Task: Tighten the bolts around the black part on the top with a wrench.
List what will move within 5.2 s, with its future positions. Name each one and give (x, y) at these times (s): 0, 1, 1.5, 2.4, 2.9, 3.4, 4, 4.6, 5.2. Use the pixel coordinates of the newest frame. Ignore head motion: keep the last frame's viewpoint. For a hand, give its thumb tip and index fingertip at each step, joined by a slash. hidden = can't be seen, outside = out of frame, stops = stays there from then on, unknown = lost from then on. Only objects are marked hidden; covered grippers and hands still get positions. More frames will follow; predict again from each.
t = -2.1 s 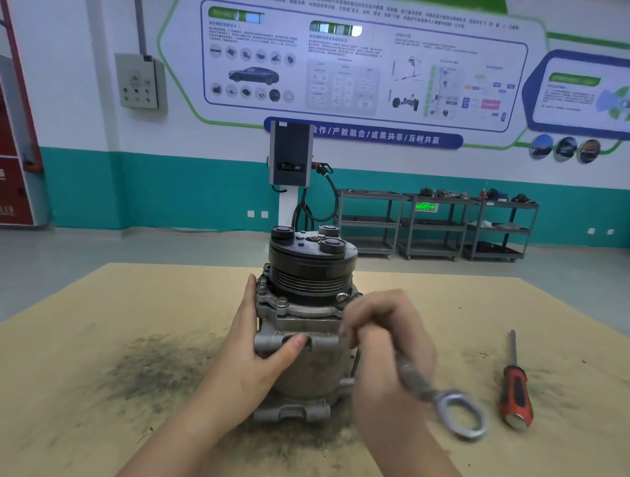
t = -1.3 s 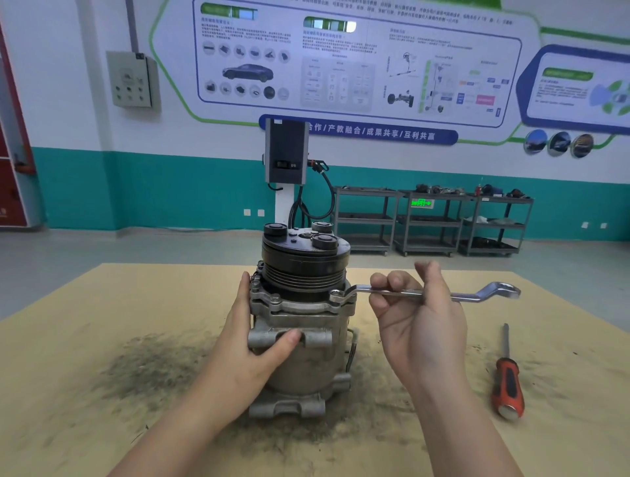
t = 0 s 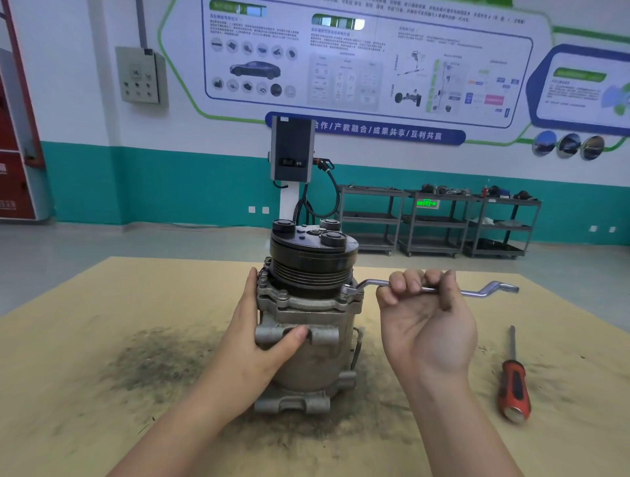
silver offset ring wrench: (433, 290) (440, 295) (379, 346) (444, 306) (383, 357) (432, 290) (384, 355) (430, 287) (373, 356)
right hand: (442, 270)/(432, 283) (436, 271)/(424, 278) (355, 303)/(335, 300) (416, 289)/(419, 280) (345, 304)/(337, 297) (408, 282)/(419, 269) (346, 305)/(341, 301) (412, 282)/(420, 269) (331, 315)/(331, 307)

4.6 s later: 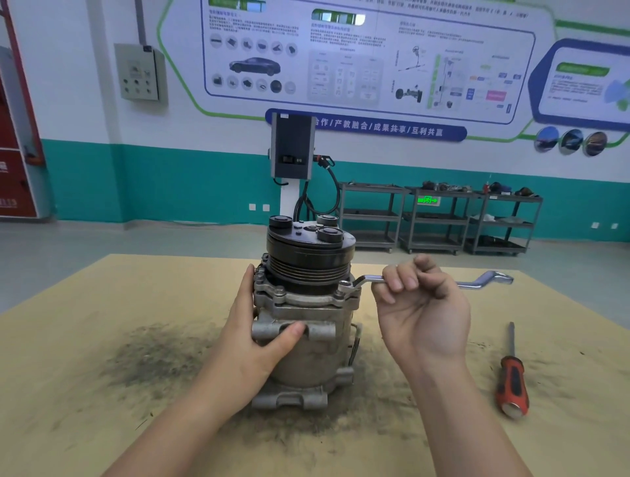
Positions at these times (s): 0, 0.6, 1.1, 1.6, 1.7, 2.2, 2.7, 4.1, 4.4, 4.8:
silver offset ring wrench: (427, 282) (368, 351) (429, 287) (385, 346) (434, 333) (427, 287) (450, 331) (440, 305) (415, 273) (415, 368)
right hand: (409, 277)/(418, 265) (326, 310)/(326, 302) (404, 286)/(418, 268) (350, 305)/(354, 300) (377, 297)/(400, 289) (404, 286)/(419, 273) (390, 305)/(407, 294) (402, 295)/(413, 278) (401, 270)/(404, 254) (373, 322)/(372, 323)

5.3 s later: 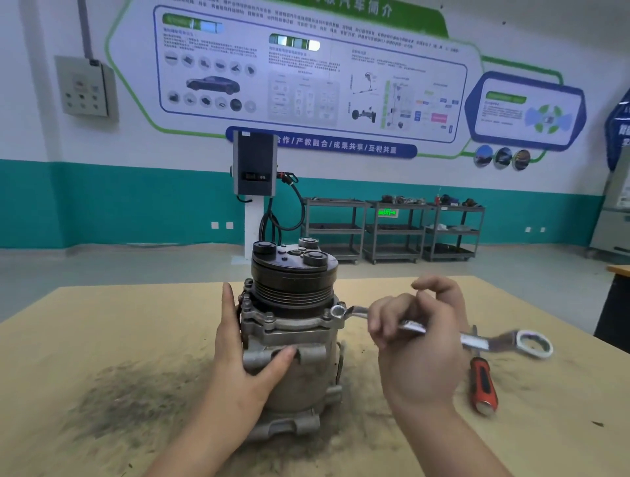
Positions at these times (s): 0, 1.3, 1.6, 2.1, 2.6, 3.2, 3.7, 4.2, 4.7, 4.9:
silver offset ring wrench: (435, 334) (340, 354) (425, 288) (398, 295) (418, 352) (406, 294) (427, 342) (441, 338) (408, 299) (426, 328)
left hand: (297, 353)/(227, 280) (310, 354)/(249, 293) (298, 355)/(239, 288) (298, 356)/(243, 286) (300, 356)/(248, 286) (299, 352)/(243, 288) (299, 353)/(238, 289) (300, 349)/(242, 290) stops
right hand: (410, 297)/(411, 289) (330, 315)/(313, 307) (406, 261)/(406, 250) (383, 277)/(386, 268) (396, 297)/(384, 301) (429, 254)/(394, 255) (421, 289)/(409, 292) (396, 274)/(393, 283) (396, 283)/(400, 270) (406, 286)/(408, 279)

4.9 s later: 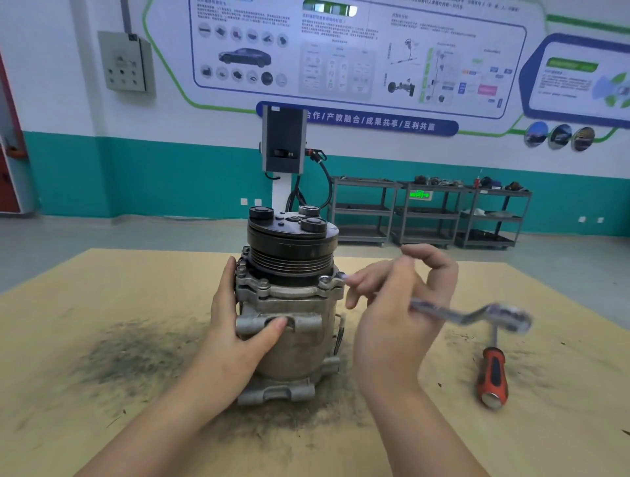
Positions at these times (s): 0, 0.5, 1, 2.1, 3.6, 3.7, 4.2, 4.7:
silver offset ring wrench: (419, 306) (433, 285) (412, 293) (413, 279) (354, 353) (393, 341) (412, 280) (420, 315)
right hand: (403, 259)/(403, 250) (403, 251)/(407, 240) (393, 261)/(392, 245) (388, 254)/(388, 242) (329, 275)/(334, 258) (360, 262)/(362, 250) (389, 255)/(391, 245) (391, 261)/(387, 254)

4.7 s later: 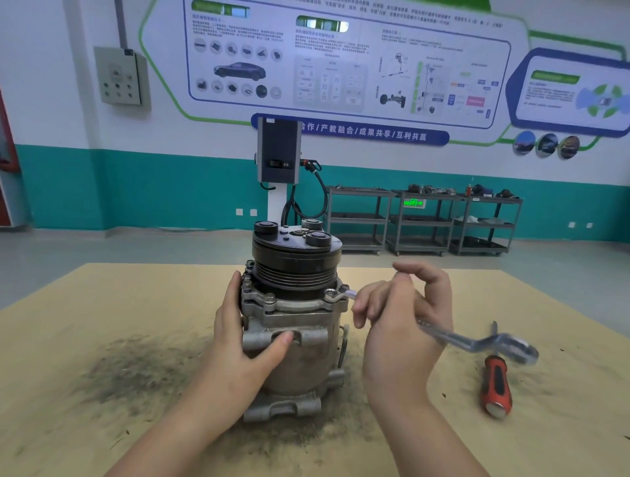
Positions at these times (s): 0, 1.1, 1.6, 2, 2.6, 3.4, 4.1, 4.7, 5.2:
silver offset ring wrench: (427, 328) (425, 315) (434, 312) (417, 292) (423, 326) (408, 285) (429, 293) (386, 343) (429, 290)
right hand: (396, 274)/(392, 268) (396, 272)/(394, 265) (397, 262)/(403, 253) (386, 261)/(387, 248) (380, 266)/(372, 262) (386, 260)/(386, 250) (391, 257)/(394, 248) (338, 276)/(337, 274) (395, 255)/(395, 249)

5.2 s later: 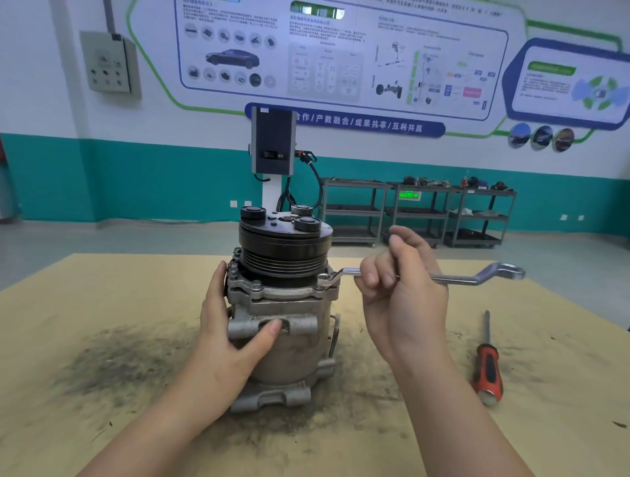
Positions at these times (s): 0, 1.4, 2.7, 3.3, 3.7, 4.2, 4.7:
silver offset ring wrench: (421, 277) (421, 293) (396, 272) (424, 319) (412, 274) (340, 340) (415, 275)
right hand: (387, 242)/(387, 234) (387, 246)/(378, 240) (372, 243)/(369, 229) (378, 246)/(384, 236) (379, 245)/(376, 230) (312, 268)/(314, 259) (384, 242)/(381, 233)

